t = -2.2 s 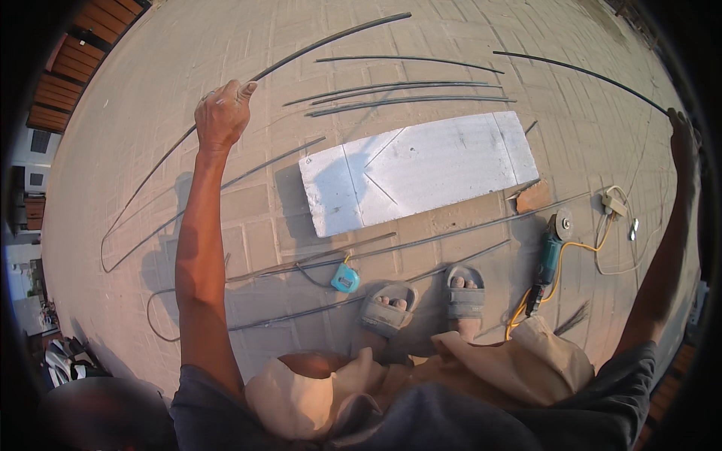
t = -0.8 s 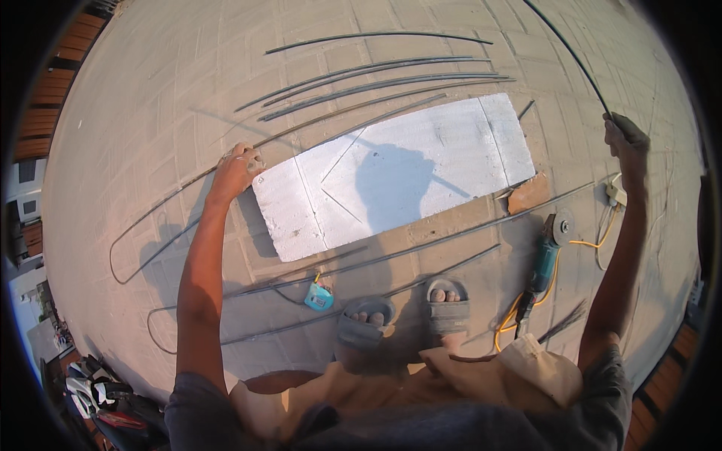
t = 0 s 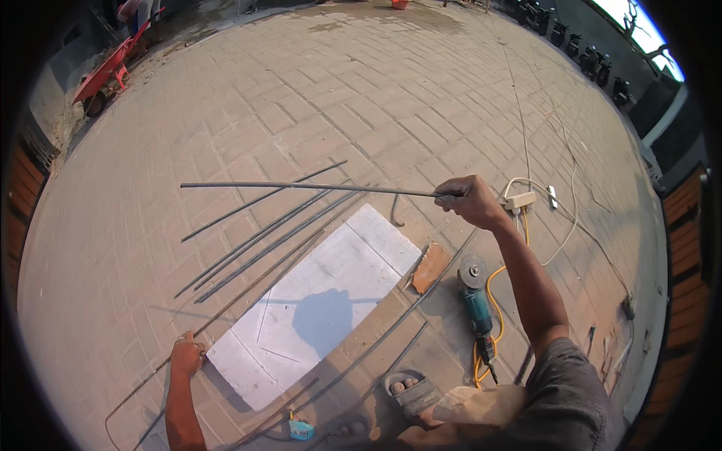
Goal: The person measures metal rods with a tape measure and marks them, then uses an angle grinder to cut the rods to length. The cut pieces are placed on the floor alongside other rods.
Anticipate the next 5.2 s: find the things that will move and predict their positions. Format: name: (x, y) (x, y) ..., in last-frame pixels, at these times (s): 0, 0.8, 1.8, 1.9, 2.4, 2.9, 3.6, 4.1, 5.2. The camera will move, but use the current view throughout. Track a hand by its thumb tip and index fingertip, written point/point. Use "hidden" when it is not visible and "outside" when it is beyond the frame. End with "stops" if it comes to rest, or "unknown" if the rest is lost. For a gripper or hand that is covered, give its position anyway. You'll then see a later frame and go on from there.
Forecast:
long U-shaped bent metal rod: (203, 329) (210, 324) (216, 311) (215, 314) (215, 314) (215, 314) (209, 318) (198, 329) (200, 327)
short straight metal rod: (333, 187) (352, 173) (302, 207) (311, 235) (327, 273) (333, 266) (327, 263) (314, 276) (313, 279)
left hand: (199, 361)/(201, 352) (202, 360)/(194, 349) (253, 288)/(249, 282) (234, 294)/(231, 284) (258, 343)/(246, 316) (267, 326)/(263, 320) (270, 319)/(266, 315) (243, 345)/(239, 342) (240, 342)/(234, 341)
right hand: (439, 203)/(437, 198) (458, 189)/(455, 185) (430, 205)/(426, 198) (431, 212)/(427, 205) (391, 234)/(390, 231) (391, 218)/(390, 218) (395, 210)/(393, 209) (400, 201)/(397, 202) (376, 280)/(375, 275)

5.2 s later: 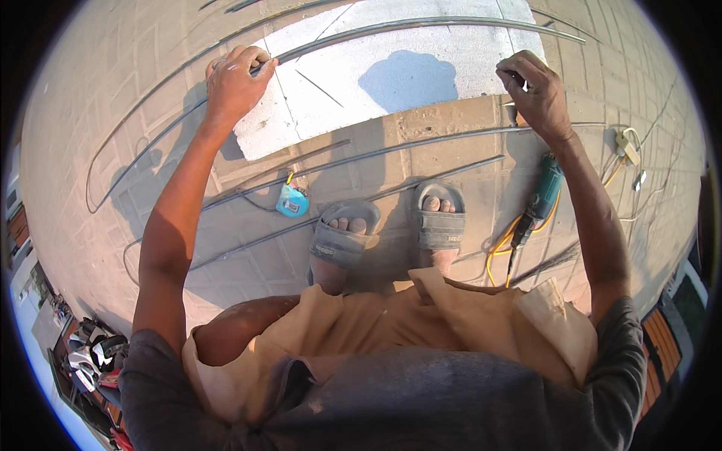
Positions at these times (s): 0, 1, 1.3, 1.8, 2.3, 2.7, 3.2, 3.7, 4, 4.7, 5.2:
long U-shaped bent metal rod: (222, 39) (215, 40) (212, 42) (213, 43) (210, 44) (211, 46) (224, 38) (229, 36) (225, 35) (251, 21) (264, 15)
short straight metal rod: (423, 23) (422, 20) (418, 21) (407, 23) (413, 21) (411, 23) (406, 24) (420, 27) (422, 33) (443, 35) (469, 84)
left hand: (271, 63)/(262, 61) (288, 60)/(277, 57) (287, 61)/(273, 61) (281, 63)/(274, 59) (281, 61)/(275, 59) (281, 61)/(273, 57) (260, 47)/(257, 43) (267, 13)/(261, 2) (266, 60)/(260, 50) (245, 34)/(243, 20) (256, 23)/(252, 16)
right hand: (501, 75)/(501, 68) (299, 33)/(300, 30) (296, 46)/(297, 44) (304, 47)/(301, 47) (294, 41)/(295, 39) (302, 41)/(297, 42) outside (473, 34)/(470, 26) (469, 41)/(465, 32) (454, 39)/(461, 43) (441, 101)/(446, 103)

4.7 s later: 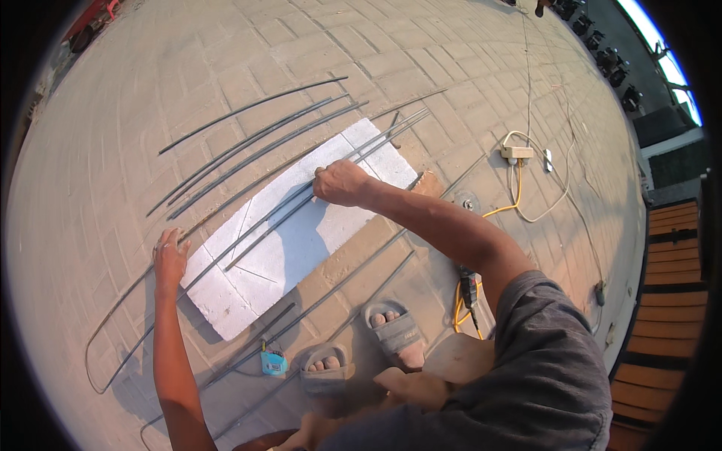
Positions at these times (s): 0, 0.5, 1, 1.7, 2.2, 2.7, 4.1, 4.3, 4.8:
long U-shaped bent metal rod: (186, 235) (193, 225) (192, 242) (176, 249) (163, 263) (174, 250) (201, 232) (195, 227) (186, 247)
short straight metal rod: (314, 194) (347, 221) (338, 246) (346, 267) (272, 224) (269, 137) (241, 143) stops
left hand: (186, 245)/(179, 233) (189, 232)/(184, 227) (191, 245)/(186, 242) (198, 263)/(184, 257) (83, 290)/(81, 289) (173, 280)/(165, 278) (199, 239)/(192, 231) (186, 236)/(180, 231) (186, 257)/(179, 255)
right hand: (325, 190)/(331, 189) (339, 243)/(344, 242) (337, 260)/(341, 258) (338, 290)/(341, 290) (301, 211)/(301, 207) (251, 156)/(249, 156) (319, 197)/(316, 192) (336, 201)/(334, 197) (436, 211)/(435, 208)

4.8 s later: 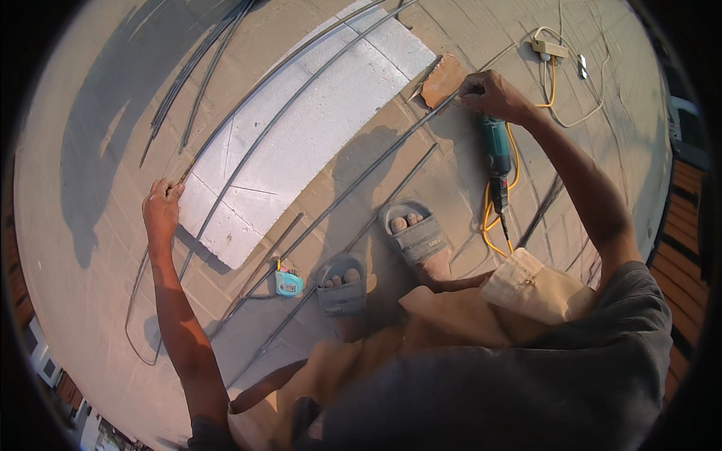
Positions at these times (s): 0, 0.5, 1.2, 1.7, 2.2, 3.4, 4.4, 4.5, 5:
long U-shaped bent metal rod: (186, 175) (185, 170) (190, 187) (190, 187) (190, 187) (190, 187) (206, 178) (207, 179) (222, 167)
blue and pink tape measure: (288, 283) (288, 283) (292, 281) (320, 262) (331, 239) (214, 112) (176, 168) (177, 175) (188, 185)
left hand: (179, 187)/(173, 188) (184, 189)/(175, 191) (311, 288)/(275, 273) (328, 285)/(316, 245) (343, 247)/(334, 235) (224, 103)/(224, 102) (187, 146)/(187, 152) (188, 159)/(188, 164) (198, 172)/(198, 171)
right hand: (464, 101)/(463, 97) (425, 160)/(421, 160) (382, 189)/(382, 186) (344, 235)/(319, 221) (352, 224)/(350, 215) (411, 16)/(415, 6) (317, 22)/(316, 23) (317, 22)/(316, 23) (316, 27)/(317, 30)

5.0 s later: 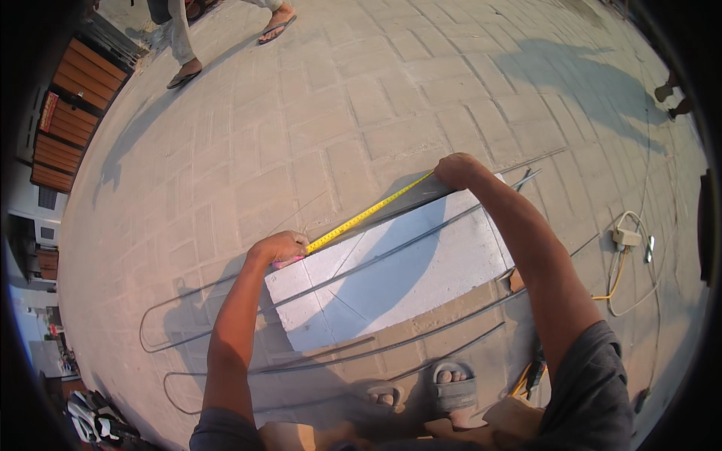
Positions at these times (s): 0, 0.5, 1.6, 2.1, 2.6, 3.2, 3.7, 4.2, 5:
long U-shaped bent metal rod: (316, 248) (298, 251) (275, 260) (277, 280) (284, 299) (299, 311) (251, 347) stops
blue and pink tape measure: (289, 257) (274, 257) (300, 275) (265, 293) (250, 312) (240, 289) (387, 202) (482, 195) (474, 199)
left hand: (302, 251)/(301, 249) (286, 253)/(286, 248) (297, 281)/(300, 271) (264, 297)/(267, 293) (253, 303)/(252, 304) (245, 278)/(244, 282) (400, 202)/(393, 199) (484, 197)/(477, 194) (478, 201)/(472, 197)
right hand: (449, 176)/(449, 177) (470, 168)/(471, 170) (493, 176)/(491, 177) (492, 190)/(492, 192) (476, 213)/(481, 215) (480, 229)/(481, 231) (479, 249)/(476, 247) (473, 252)/(470, 247) (472, 251)/(471, 247)

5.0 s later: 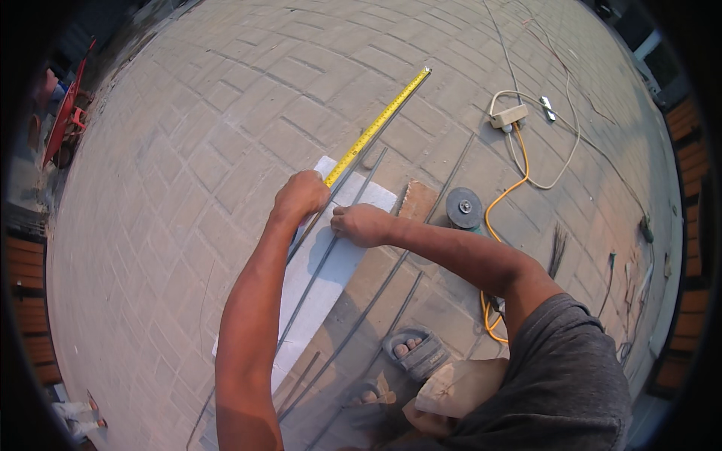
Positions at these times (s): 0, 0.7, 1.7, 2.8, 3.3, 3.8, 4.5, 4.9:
blue and pink tape measure: (317, 192) (320, 193) (242, 338) (247, 332) stops
left hand: (317, 192)/(317, 191) (321, 192)/(318, 189) (245, 333)/(244, 333) stops
right hand: (345, 234)/(343, 231) (345, 231)/(344, 229) (350, 222)/(353, 217) (277, 258)/(276, 253) (280, 272)/(279, 268) (282, 270)/(281, 267) (281, 272)/(280, 268) (272, 258)/(271, 254)

